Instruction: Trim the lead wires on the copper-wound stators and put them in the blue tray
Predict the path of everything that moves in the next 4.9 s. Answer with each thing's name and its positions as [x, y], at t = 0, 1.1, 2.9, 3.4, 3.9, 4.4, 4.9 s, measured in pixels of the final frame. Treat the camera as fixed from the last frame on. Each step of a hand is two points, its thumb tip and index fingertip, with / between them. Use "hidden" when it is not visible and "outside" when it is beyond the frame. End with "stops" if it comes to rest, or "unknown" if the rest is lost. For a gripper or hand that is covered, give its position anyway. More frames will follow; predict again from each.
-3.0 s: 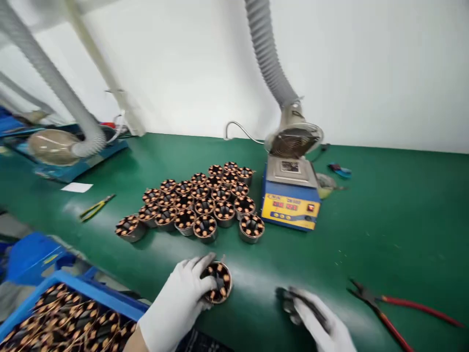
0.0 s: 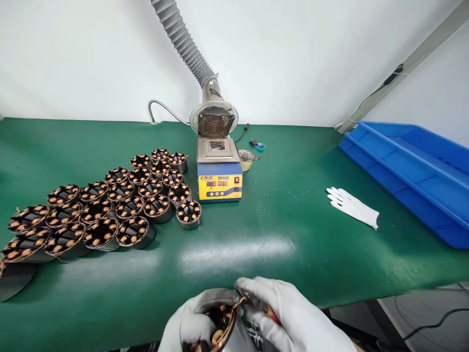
copper-wound stator: hidden [231, 322] [227, 274] [237, 269] [231, 282] [226, 270] [217, 284]
red-handled cutting pliers: [265, 311] [292, 235] [299, 231] stops
right hand: [251, 301]/[236, 295] [281, 230]/[286, 231] [235, 252]/[216, 252] [249, 244]/[217, 255] [240, 255]/[214, 275] [211, 293]/[220, 253] [200, 296]/[228, 255]

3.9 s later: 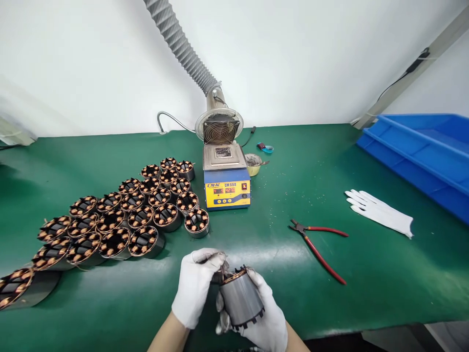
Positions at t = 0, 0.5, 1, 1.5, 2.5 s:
copper-wound stator: [241, 297] [235, 284] [227, 297] stops
left hand: [222, 251]/[220, 257] [211, 254]/[211, 257] [198, 243]/[205, 244] [196, 241]/[199, 242] [223, 259]/[220, 262]
right hand: [249, 268]/[222, 288] [219, 309]/[229, 265] [210, 310]/[238, 265] [212, 312]/[230, 264] [214, 316]/[235, 257]

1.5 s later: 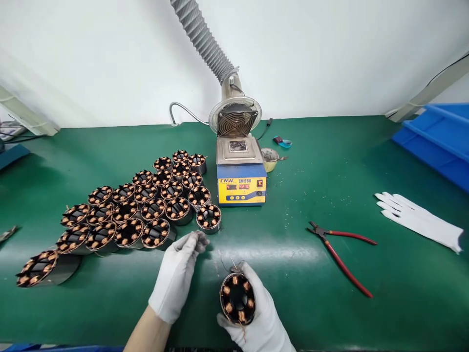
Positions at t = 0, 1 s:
left hand: [209, 239]/[212, 240] [238, 261]/[234, 263]

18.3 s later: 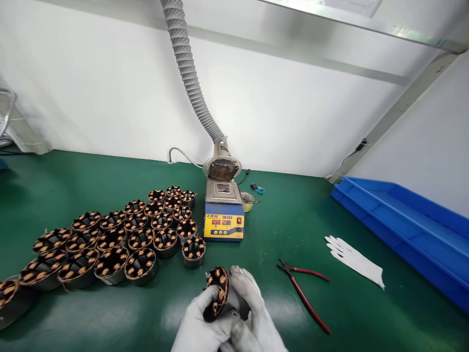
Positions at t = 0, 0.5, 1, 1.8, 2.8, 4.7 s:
copper-wound stator: [223, 295] [227, 347] outside outside outside hidden
red-handled cutting pliers: [300, 284] [293, 286] [256, 341] [252, 345] outside [289, 269]
left hand: [235, 310]/[230, 294] [219, 327]/[225, 312] unknown
right hand: [225, 318]/[238, 274] [283, 284]/[284, 286] [257, 340]/[239, 326] [272, 339]/[253, 325] outside [277, 262]/[282, 264]

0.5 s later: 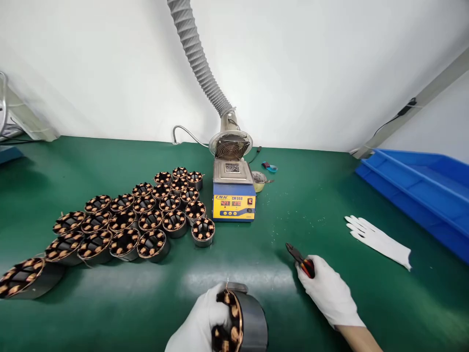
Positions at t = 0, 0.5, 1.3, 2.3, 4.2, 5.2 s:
copper-wound stator: [239, 323] [239, 339] outside outside hidden hidden
red-handled cutting pliers: [308, 267] [269, 323] [264, 325] [261, 337] [303, 250] hidden
right hand: [296, 264]/[297, 266] [269, 318]/[250, 304] [285, 319]/[265, 304] [252, 336]/outside [290, 243]/[296, 245] unknown

